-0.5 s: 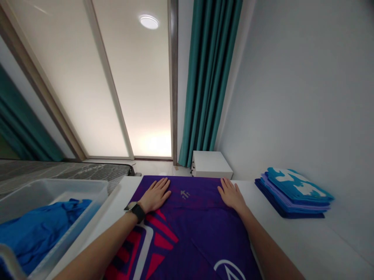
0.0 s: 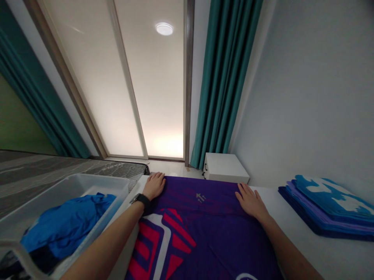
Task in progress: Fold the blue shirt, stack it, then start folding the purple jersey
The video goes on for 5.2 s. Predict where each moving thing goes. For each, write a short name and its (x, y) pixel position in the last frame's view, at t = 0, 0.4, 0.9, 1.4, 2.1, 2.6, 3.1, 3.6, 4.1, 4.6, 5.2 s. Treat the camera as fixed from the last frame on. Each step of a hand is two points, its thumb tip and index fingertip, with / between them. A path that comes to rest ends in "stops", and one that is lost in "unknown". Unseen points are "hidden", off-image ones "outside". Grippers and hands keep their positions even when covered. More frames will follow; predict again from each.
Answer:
purple jersey with red and white pattern: (202, 233) (202, 233) (201, 232) (202, 233) (200, 233) (200, 233) (200, 234) (200, 234) (200, 239) (202, 260) (204, 262)
left hand: (164, 180)/(166, 175) (162, 176)/(162, 178) (162, 175)/(163, 177) (174, 191)/(176, 191) (175, 190)/(175, 190) (175, 190)/(175, 190) (166, 179)/(166, 179) (159, 174)/(160, 173) (158, 177)/(156, 176) (143, 201)/(142, 201) (146, 235)/(143, 239)
right hand: (237, 194)/(239, 185) (237, 194)/(239, 185) (237, 194)/(238, 185) (237, 193)/(238, 185) (248, 188)/(243, 181) (243, 184)/(242, 186) (247, 182)/(246, 183) (246, 180)/(247, 178) (255, 187)/(256, 185) (272, 211)/(275, 210) (268, 239)/(266, 234)

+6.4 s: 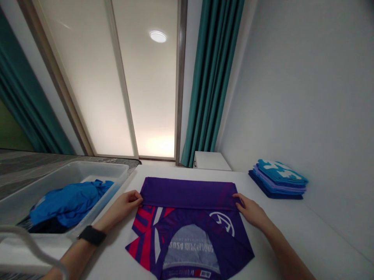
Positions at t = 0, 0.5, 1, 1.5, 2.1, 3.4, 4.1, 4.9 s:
left hand: (146, 199)/(141, 203) (144, 194)/(141, 198) (142, 196)/(139, 199) (140, 199)/(142, 201) (140, 199)/(144, 200) (140, 194)/(141, 196) (145, 182)/(148, 178) (150, 177)/(148, 176)
right hand: (238, 204)/(233, 198) (238, 201)/(232, 196) (238, 204)/(232, 198) (237, 205)/(230, 199) (238, 203)/(231, 198) (143, 205)/(147, 198) (161, 169)/(162, 172) (143, 205)/(143, 205)

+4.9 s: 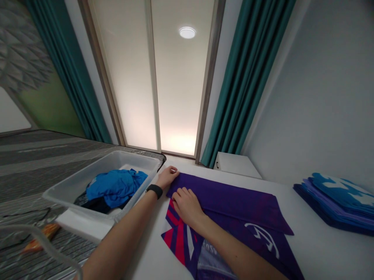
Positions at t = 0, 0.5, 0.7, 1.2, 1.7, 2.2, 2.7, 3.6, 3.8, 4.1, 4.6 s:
left hand: (179, 173)/(177, 172) (177, 172)/(178, 172) (178, 172)/(177, 172) (175, 174)/(177, 173) (175, 171)/(176, 171) (178, 174)/(177, 174) (177, 175)/(179, 170) (189, 189)/(191, 178) (208, 202)/(211, 189) (238, 214)/(241, 207) (289, 236)/(286, 234)
right hand: (174, 201)/(174, 201) (175, 203)/(173, 199) (176, 201)/(174, 199) (174, 212)/(168, 204) (177, 211)/(171, 205) (179, 218)/(172, 203) (180, 221)/(172, 205) (228, 221)/(219, 205) (239, 223)/(230, 208) (261, 207)/(248, 204) (289, 209)/(277, 203)

